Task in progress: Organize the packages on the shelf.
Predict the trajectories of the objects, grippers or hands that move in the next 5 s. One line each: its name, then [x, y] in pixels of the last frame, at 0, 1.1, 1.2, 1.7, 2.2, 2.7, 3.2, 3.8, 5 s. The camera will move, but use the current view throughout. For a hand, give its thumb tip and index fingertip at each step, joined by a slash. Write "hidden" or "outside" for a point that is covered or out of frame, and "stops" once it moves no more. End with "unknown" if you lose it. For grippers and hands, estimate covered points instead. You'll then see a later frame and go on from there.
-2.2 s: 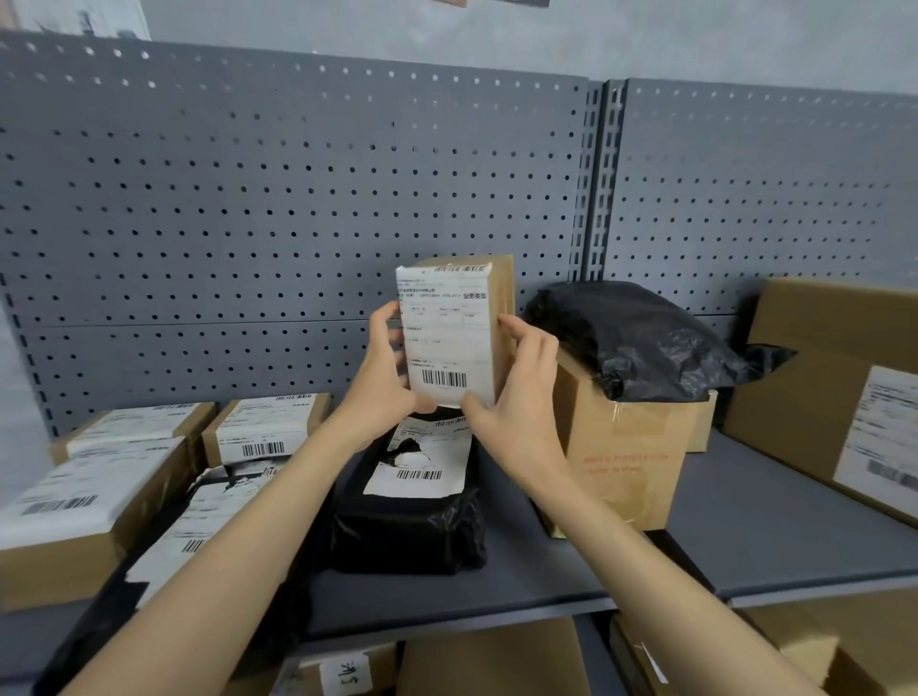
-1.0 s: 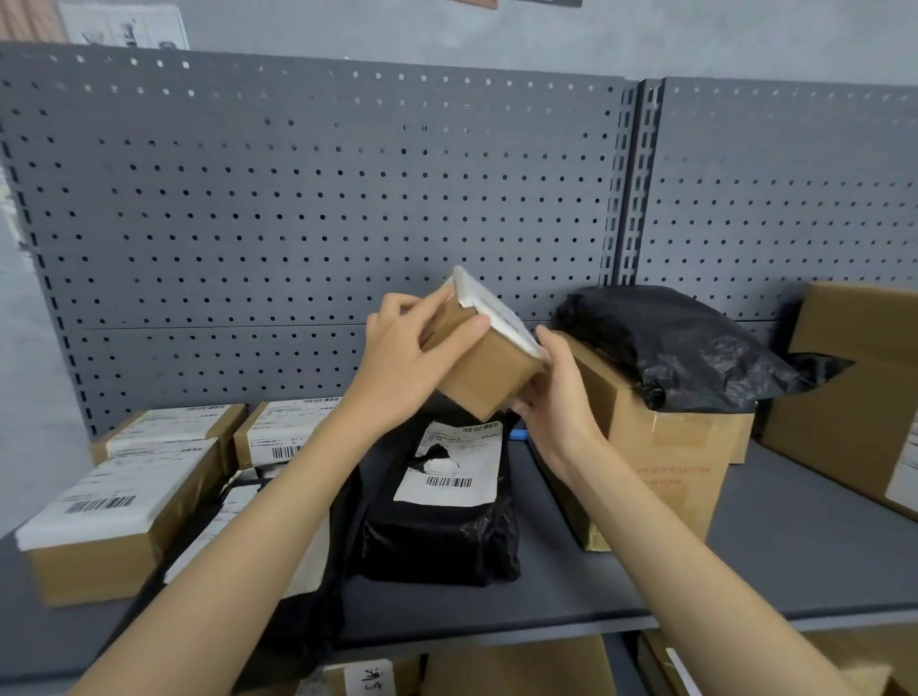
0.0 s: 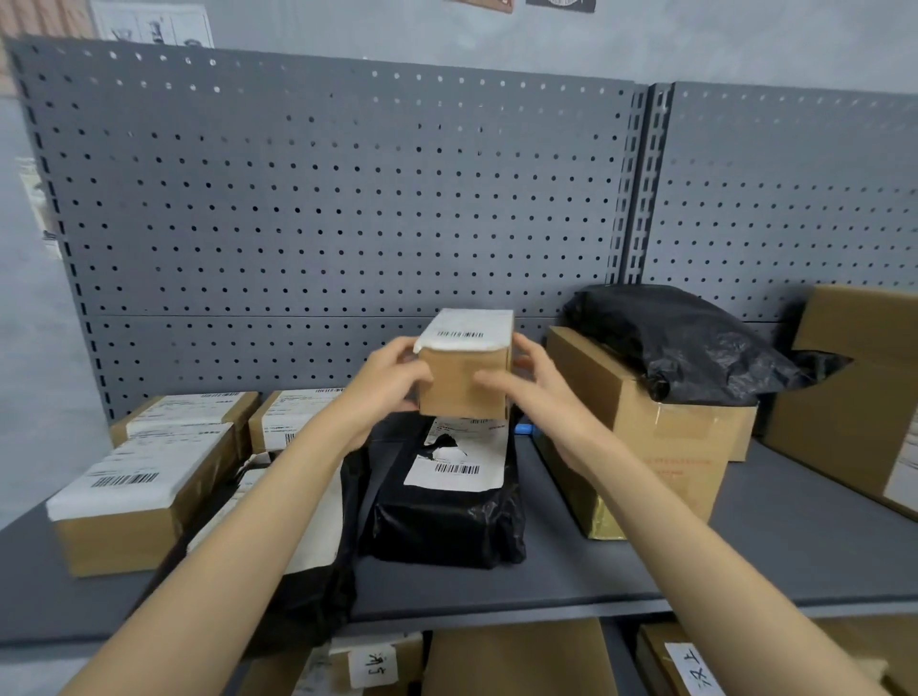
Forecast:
small cardboard box with white label: [466, 364] [499, 393] [511, 398] [515, 443] [527, 453] stops
black plastic mailer bag with cracked label: [686, 346] [686, 346] [686, 346] [686, 346] [686, 346] [665, 321] [706, 304] [781, 239] outside
left hand: [429, 372]/[440, 345] [478, 399]/[471, 351] [492, 408]/[488, 357] [501, 445]/[495, 417] [561, 336]/[557, 305] [650, 319]/[635, 328] [691, 313]/[665, 312] [739, 287]/[657, 234] [854, 334]/[880, 254]
right hand: [473, 373]/[506, 334] [507, 405]/[520, 351] [514, 415]/[526, 363] [518, 459]/[523, 419] [574, 311]/[571, 260] [648, 347]/[677, 310] [735, 301]/[727, 338] [849, 269]/[839, 228] [877, 357]/outside

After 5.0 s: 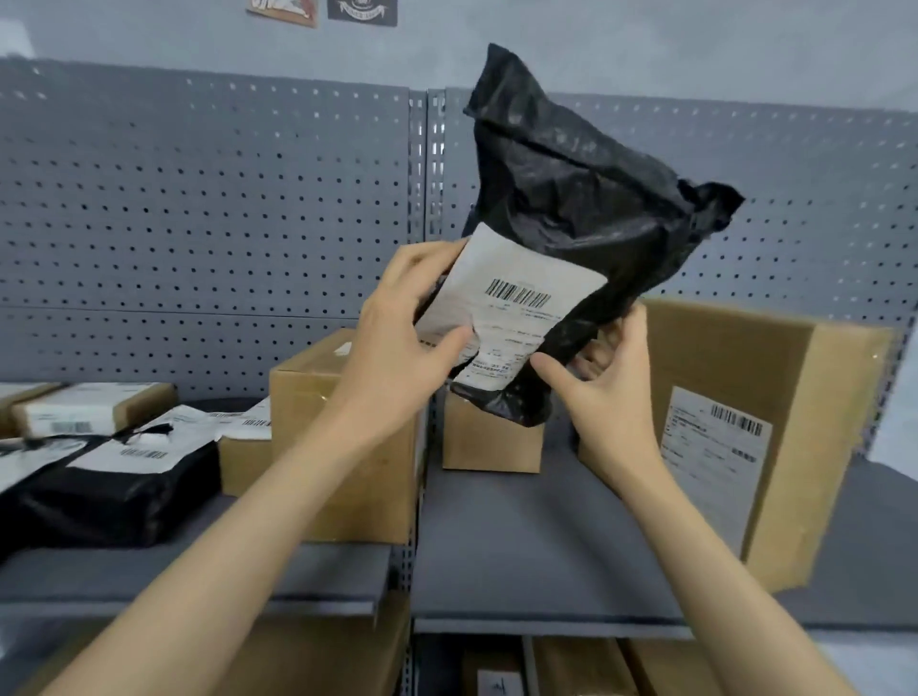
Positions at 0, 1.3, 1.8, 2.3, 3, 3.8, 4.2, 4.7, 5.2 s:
black plastic mailer bag with cracked label: [559, 244] [506, 245] [434, 350] [436, 263] [207, 325] [432, 372] [505, 534] [511, 552] [511, 552]
left hand: [467, 325]/[471, 241] [430, 313]/[412, 253] [388, 283]/[398, 302] [343, 241]/[362, 248] [191, 312]/[191, 307] [427, 355]/[429, 338] [499, 522]/[495, 495] [380, 397]/[388, 389] [296, 378]/[280, 352]
right hand: [531, 353]/[585, 293] [517, 337]/[558, 293] [543, 294]/[512, 302] [521, 268]/[502, 275] [320, 314]/[293, 321] [511, 359]/[511, 351] [575, 527]/[567, 521] [472, 419]/[505, 393] [330, 455]/[407, 406]

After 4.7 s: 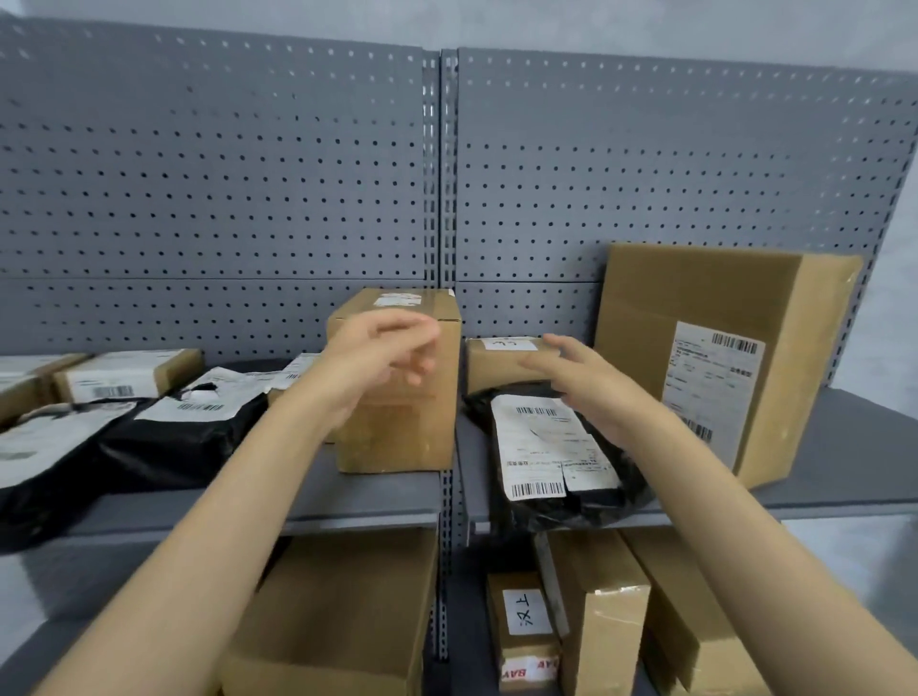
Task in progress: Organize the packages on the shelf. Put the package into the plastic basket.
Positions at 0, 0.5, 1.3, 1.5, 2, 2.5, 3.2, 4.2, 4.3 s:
medium cardboard box with red print and handwritten label: [396, 385] [386, 382] [401, 251] [408, 256] [433, 264] [782, 145] hidden hidden hidden
left hand: [441, 331]/[443, 327] [364, 319]/[331, 304] [290, 346]/[300, 278] [300, 307]/[314, 284] [315, 275]/[328, 248] [637, 273]/[576, 162] unknown
right hand: [515, 352]/[534, 333] [394, 387]/[446, 350] [449, 324]/[482, 298] [446, 350]/[489, 297] [447, 358]/[502, 280] [729, 288]/[899, 189] unknown

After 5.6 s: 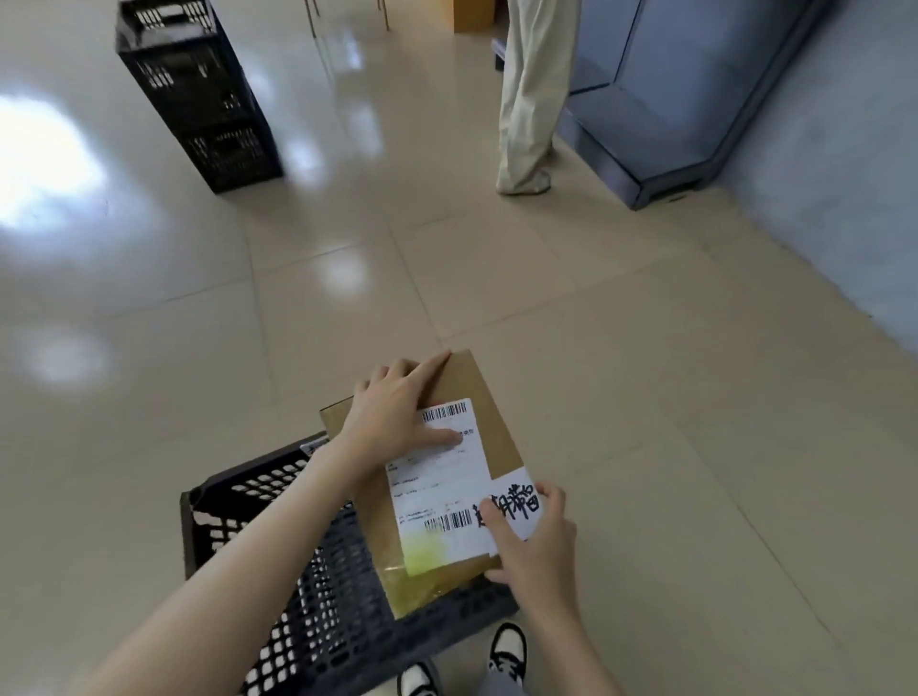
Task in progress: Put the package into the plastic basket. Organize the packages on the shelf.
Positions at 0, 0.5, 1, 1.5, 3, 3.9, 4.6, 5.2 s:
medium cardboard box with red print and handwritten label: [435, 478] [447, 502] [447, 493] [447, 489] outside hidden hidden hidden
left hand: [464, 428]/[446, 339] [462, 467]/[455, 410] [461, 462]/[452, 419] [466, 457]/[454, 415] unknown
right hand: [481, 501]/[521, 483] [463, 554]/[506, 510] [464, 528]/[499, 499] [461, 523]/[497, 492] unknown

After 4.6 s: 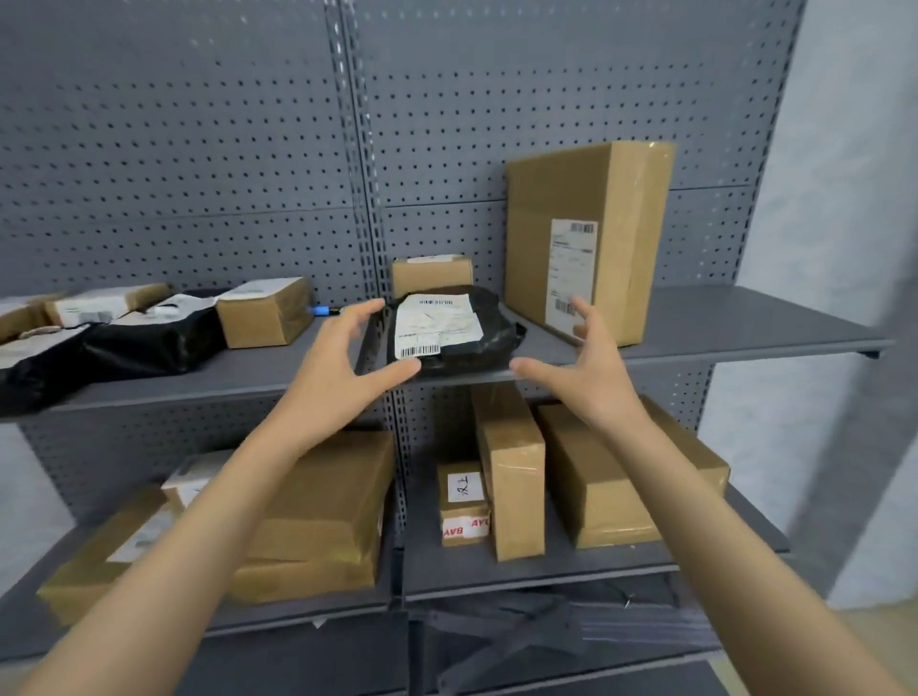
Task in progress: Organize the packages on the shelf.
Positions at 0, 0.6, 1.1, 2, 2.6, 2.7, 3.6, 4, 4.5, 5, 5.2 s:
small cardboard box with label and handwritten sticker: [432, 276] [432, 276] [428, 271] [413, 195] [402, 203] [405, 202] [417, 191] [405, 208] [384, 203] [344, 254] [332, 279]
left hand: [421, 356]/[389, 292] [412, 265]/[391, 238] [404, 258]/[396, 258] [398, 235]/[367, 196] [387, 231]/[364, 190] [387, 230]/[364, 189] [387, 223]/[382, 189] [381, 215]/[378, 199] [358, 217]/[365, 213] [331, 248]/[327, 248] [326, 277]/[315, 273]
right hand: [511, 355]/[571, 288] [458, 256]/[492, 239] [446, 254]/[458, 269] [433, 244]/[462, 176] [437, 222]/[464, 181] [436, 222]/[443, 198] [433, 241]/[437, 224] [435, 216]/[428, 217] [419, 215]/[414, 201] [374, 268]/[377, 267] [357, 292]/[363, 287]

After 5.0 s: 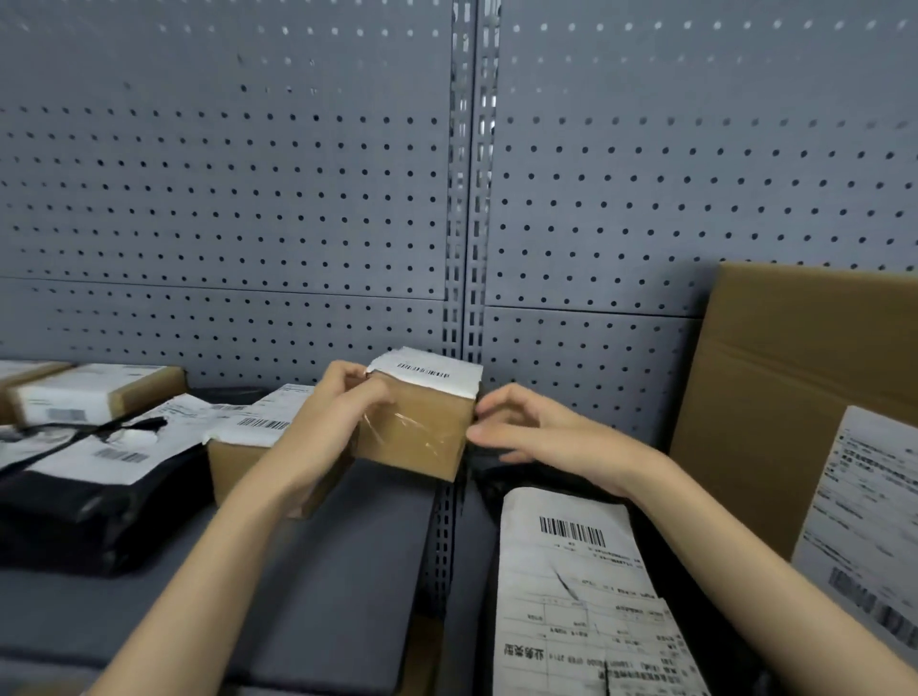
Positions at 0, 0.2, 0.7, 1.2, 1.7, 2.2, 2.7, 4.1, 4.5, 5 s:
black plastic mailer bag with cracked label: [595, 591] [595, 591] [595, 591] [590, 634] [580, 523] [611, 446] [580, 450] [544, 519] [535, 524] [523, 528]
small cardboard box with label and handwritten sticker: [417, 412] [389, 442] [382, 455] [396, 483] stops
left hand: [396, 389]/[391, 379] [381, 422]/[366, 412] [400, 430]/[369, 349] outside/[615, 525] [555, 571]/[531, 386] [653, 479]/[613, 354] [518, 362]/[520, 387] [512, 509]/[521, 492] [521, 486]/[472, 392] [900, 564]/[746, 508]
right hand: [465, 433]/[467, 416] [427, 466]/[439, 438] [500, 443]/[498, 391] [665, 691]/[639, 509] [636, 563]/[657, 405] [640, 482]/[668, 374] [703, 426]/[650, 414] [598, 506]/[603, 487] [601, 490]/[608, 460] outside

